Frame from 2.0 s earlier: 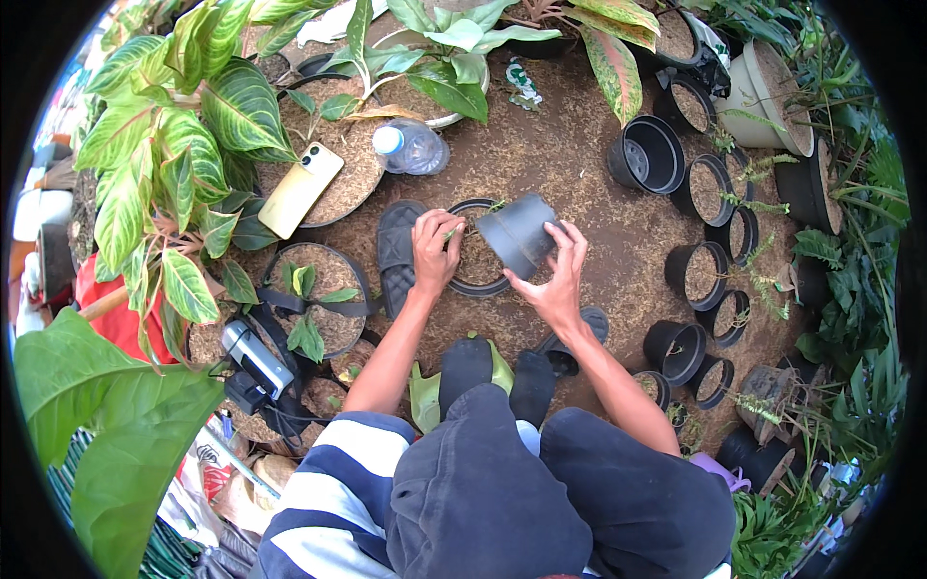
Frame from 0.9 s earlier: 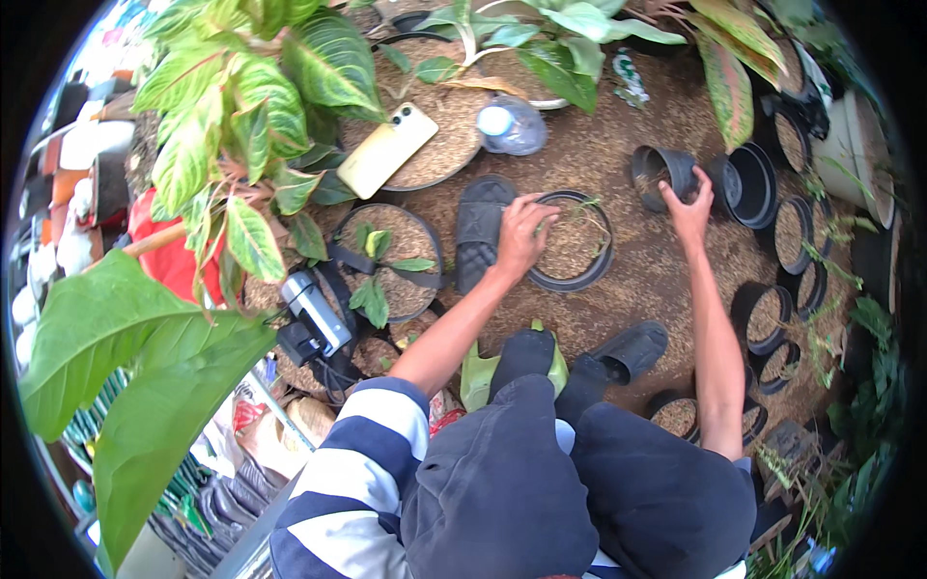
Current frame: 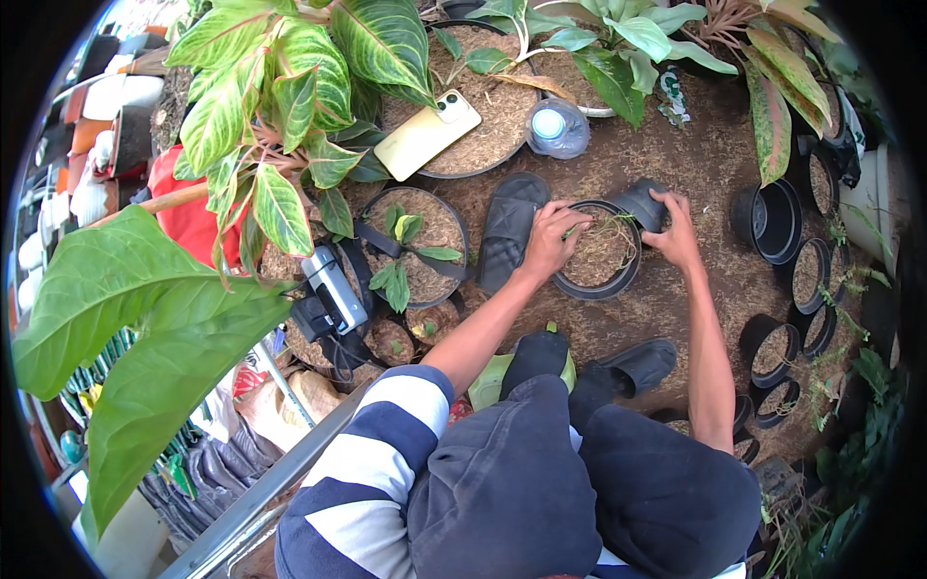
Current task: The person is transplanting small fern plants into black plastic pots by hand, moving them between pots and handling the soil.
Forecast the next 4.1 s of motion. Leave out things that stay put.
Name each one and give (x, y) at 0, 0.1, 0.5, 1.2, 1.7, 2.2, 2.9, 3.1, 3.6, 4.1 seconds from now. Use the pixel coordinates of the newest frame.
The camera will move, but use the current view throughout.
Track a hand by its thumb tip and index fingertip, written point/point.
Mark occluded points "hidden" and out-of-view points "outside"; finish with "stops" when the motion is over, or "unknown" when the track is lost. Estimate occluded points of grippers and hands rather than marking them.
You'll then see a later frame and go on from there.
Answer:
small dark gray plastic pot: (639, 206) (649, 215) (678, 249) (629, 234) (646, 250) (735, 318) (712, 212) (715, 198) (675, 233) (652, 256)
left hand: (585, 226)/(588, 218) (585, 226)/(588, 218) (585, 220)/(590, 211) (580, 208)/(583, 201) (586, 217)/(585, 201) (586, 227)/(584, 211) (611, 247)/(611, 219) (610, 242)/(613, 215) (598, 239)/(612, 217) (585, 243)/(598, 238)
right hand: (646, 235)/(654, 192) (651, 242)/(664, 203) (687, 258)/(710, 243) (617, 271)/(662, 232) (652, 274)/(690, 247) (737, 324)/(749, 345) (700, 241)/(737, 215) (702, 225)/(738, 196) (662, 262)/(697, 231) (633, 284)/(668, 251)

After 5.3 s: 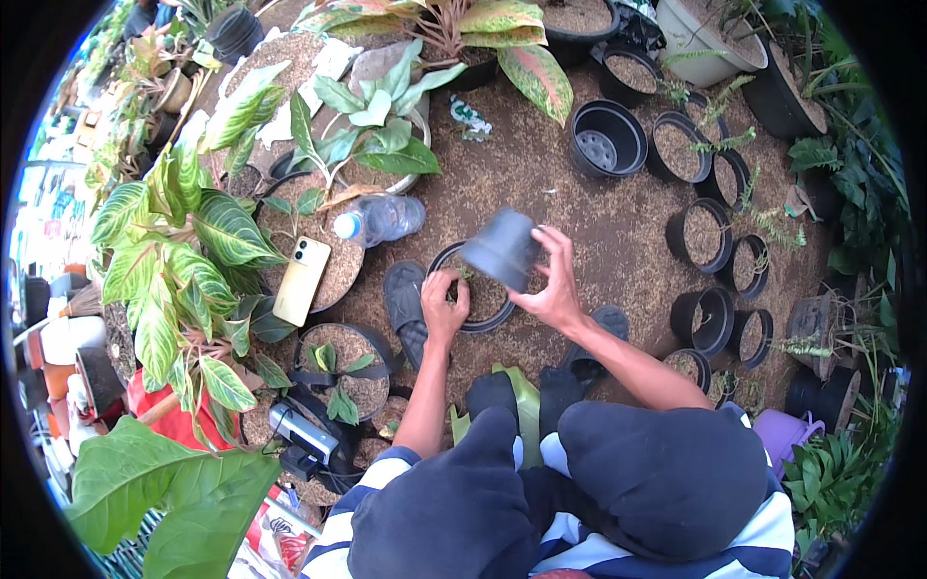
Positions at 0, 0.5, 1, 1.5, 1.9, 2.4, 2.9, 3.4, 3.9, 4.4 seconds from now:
small dark gray plastic pot: (501, 249) (524, 242) (650, 231) (557, 171) (549, 169) (537, 267) (533, 288) (538, 257) (512, 260) (658, 261)
left hand: (461, 284)/(458, 277) (457, 288)/(451, 266) (462, 290)/(464, 274) (451, 300)/(427, 281) (451, 312)/(438, 297) (450, 315)/(435, 299) (444, 294)/(436, 293) (456, 297)/(445, 283) (449, 299)/(441, 287) (453, 294)/(450, 273)
right hand: (511, 289)/(538, 230) (535, 264)/(567, 224) (644, 240)/(678, 231) (563, 204)/(574, 156) (549, 200)/(560, 153) (536, 298)/(550, 250) (528, 304)/(566, 273) (532, 287)/(577, 242) (515, 291)/(561, 239) (656, 265)/(692, 267)

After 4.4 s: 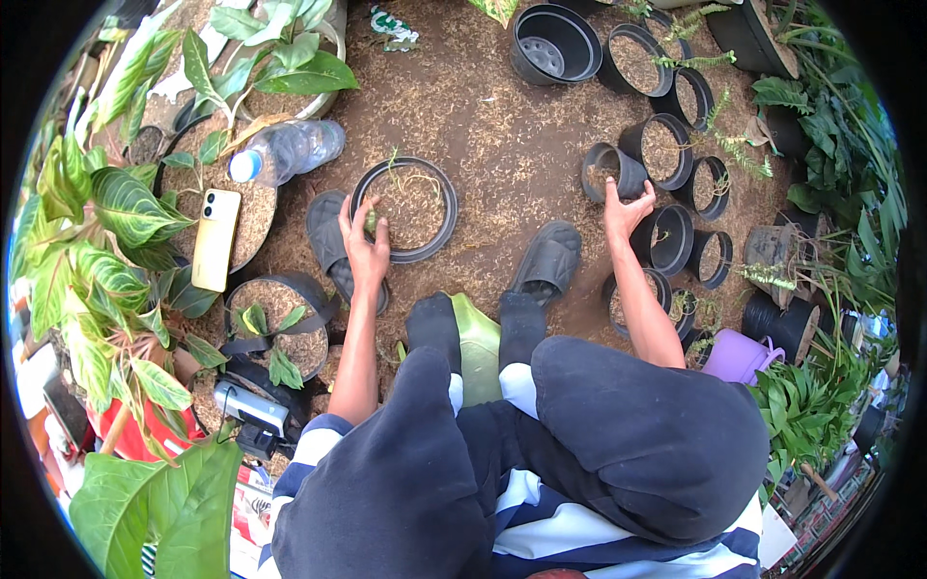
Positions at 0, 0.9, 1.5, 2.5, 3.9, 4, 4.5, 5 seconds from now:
small dark gray plastic pot: (611, 174) (461, 69) (434, 119) (479, 152) (535, 175) (527, 170) stops
black pot with thin fern stems: (404, 208) (402, 260) (401, 256) (401, 256) (401, 256) (401, 256) (454, 225) (567, 216)
left hand: (384, 222)/(378, 198) (360, 265)/(369, 246) (366, 278)/(370, 250) (376, 244)/(383, 220) (377, 223)/(383, 207) (375, 224)/(382, 209) (390, 221)/(404, 213) (467, 173)/(490, 169)
right hand: (610, 179)/(650, 183) (473, 95)/(478, 45) (450, 147)/(441, 103) (493, 158)/(514, 127) (555, 185)/(576, 174) (547, 191)/(567, 172) (486, 233)/(487, 214) (581, 208)/(579, 194)

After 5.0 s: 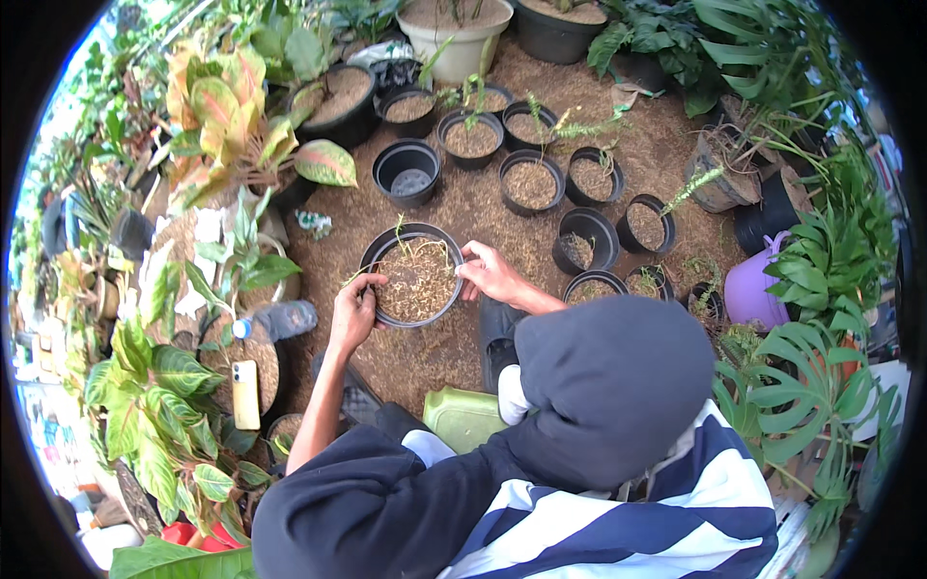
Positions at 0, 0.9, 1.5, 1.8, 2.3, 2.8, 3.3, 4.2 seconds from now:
small dark gray plastic pot: (434, 271) (434, 271) (434, 271) (434, 271) (434, 271) (434, 271) (434, 271) (459, 226)
black pot with thin fern stems: (413, 275) (651, 234) (623, 386) (615, 400) (614, 400) hidden hidden hidden
left hand: (373, 291)/(386, 281) (578, 209)/(601, 215) (586, 385)/(604, 383) (586, 400)/(606, 397) (655, 291)/(663, 256) (348, 296)/(338, 298) (452, 346)/(397, 347) (388, 276)/(363, 279)
right hand: (459, 270)/(459, 262) (664, 268)/(659, 261) (634, 420)/(631, 417) (616, 435)/(620, 434) (617, 396)/(627, 390) (516, 259)/(514, 253) (470, 266)/(479, 252) (493, 232)/(494, 221)

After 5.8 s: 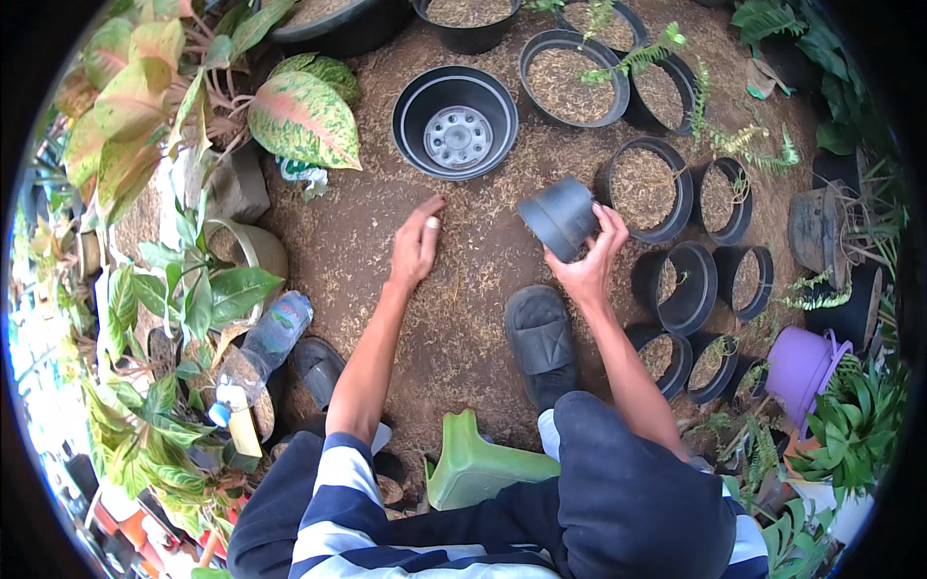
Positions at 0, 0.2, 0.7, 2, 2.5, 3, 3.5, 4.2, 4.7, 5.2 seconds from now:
small dark gray plastic pot: (559, 219) (562, 169) (497, 205) (389, 191) (578, 289) (481, 267) (487, 275) stops
empty black pot with drainage holes: (455, 123) (462, 121) (353, 242) (352, 342) (366, 342) stops
left hand: (425, 208)/(425, 188) (425, 142)/(416, 141) (356, 283)/(350, 271) (339, 361)/(319, 369) (365, 307)/(343, 299) (443, 272)/(437, 258) (417, 247)/(403, 233) (532, 219)/(505, 172) (476, 65)/(457, 59) (506, 54)/(502, 56)
right hand: (551, 246)/(599, 201) (539, 198)/(586, 163) (499, 238)/(496, 192) (404, 217)/(378, 189) (586, 296)/(605, 278) (558, 276)/(555, 262) (583, 308)/(587, 289) (726, 278)/(725, 251) (778, 241)/(761, 210) (664, 75)/(665, 67)

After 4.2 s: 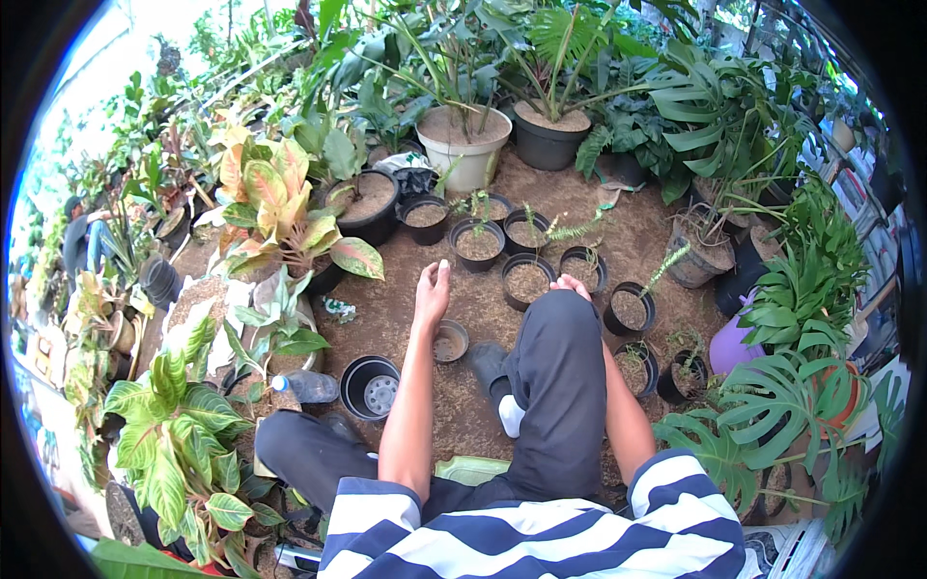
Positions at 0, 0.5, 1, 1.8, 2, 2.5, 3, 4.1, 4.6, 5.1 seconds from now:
black pot with a single fern frond: (488, 211) (488, 211) (488, 211) (477, 225) (478, 226) (476, 209) (501, 187) (508, 183) stops
gray-black pot with several fern fronds: (477, 243) (477, 243) (477, 243) (477, 243) (477, 243) (477, 243) (477, 243) (463, 248) (470, 213) (522, 172)
left hand: (435, 267)/(428, 267) (412, 222)/(408, 227) (426, 235)/(426, 238) (458, 227)/(450, 227) (457, 227)/(451, 228) (458, 215)/(453, 214) (476, 203)/(475, 190) (440, 261)/(431, 257) (444, 222)/(443, 218) (504, 180)/(498, 171)
right hand: (550, 285)/(550, 280) (535, 240)/(532, 240) (489, 222)/(496, 220) (494, 221)/(500, 219) (493, 218)/(497, 221) (497, 200)/(499, 206) (520, 189)/(522, 195) (461, 234)/(466, 243) (478, 205)/(485, 214) (548, 174)/(548, 186)

